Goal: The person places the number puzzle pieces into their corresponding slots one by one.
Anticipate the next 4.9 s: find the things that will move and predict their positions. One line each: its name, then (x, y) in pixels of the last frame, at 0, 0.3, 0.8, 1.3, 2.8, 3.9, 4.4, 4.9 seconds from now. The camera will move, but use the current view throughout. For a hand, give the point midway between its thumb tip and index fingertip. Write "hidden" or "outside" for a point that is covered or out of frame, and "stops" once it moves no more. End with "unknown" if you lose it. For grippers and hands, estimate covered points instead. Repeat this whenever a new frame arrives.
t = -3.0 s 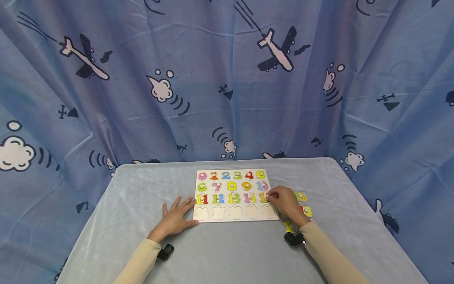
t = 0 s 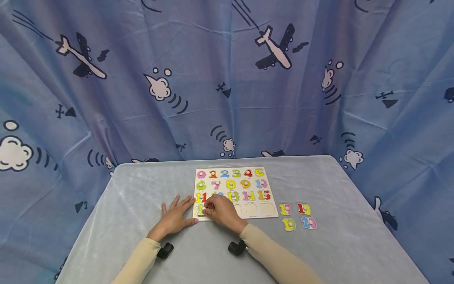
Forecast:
yellow and pink number 17 piece: (286, 209) (286, 209) (286, 209) hidden (277, 202) (218, 210) stops
right hand: (212, 210) (210, 211) (222, 206) (266, 197) (284, 201) (225, 209) (226, 210) (228, 203)

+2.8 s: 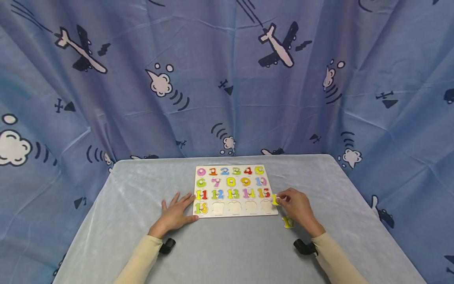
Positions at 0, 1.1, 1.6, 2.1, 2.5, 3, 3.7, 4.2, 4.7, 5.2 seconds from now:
yellow and pink number 17 piece: (277, 200) (218, 208) stops
red and yellow number 18 piece: (304, 207) (304, 207) (304, 207) (304, 207) (304, 207) (304, 206) (295, 199) (244, 203) (235, 207) (234, 207)
right hand: (284, 199) (226, 207) (226, 208) (229, 201) (265, 191) (308, 202) (303, 200) (254, 205) (244, 207) (244, 208)

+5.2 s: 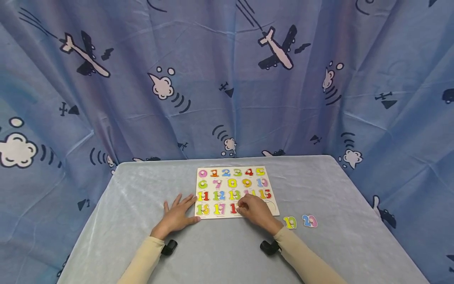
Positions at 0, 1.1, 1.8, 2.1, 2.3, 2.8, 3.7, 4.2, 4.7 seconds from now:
yellow and green number 19 piece: (290, 222) (290, 222) (254, 208) stops
blue and pink number 20 piece: (309, 221) (309, 221) (309, 221) (309, 221) (309, 221) (302, 216) (289, 208) (268, 206) hidden
right hand: (246, 209) (298, 222) (263, 209) (260, 208) (261, 208) (295, 209) (296, 209) (275, 206) unknown

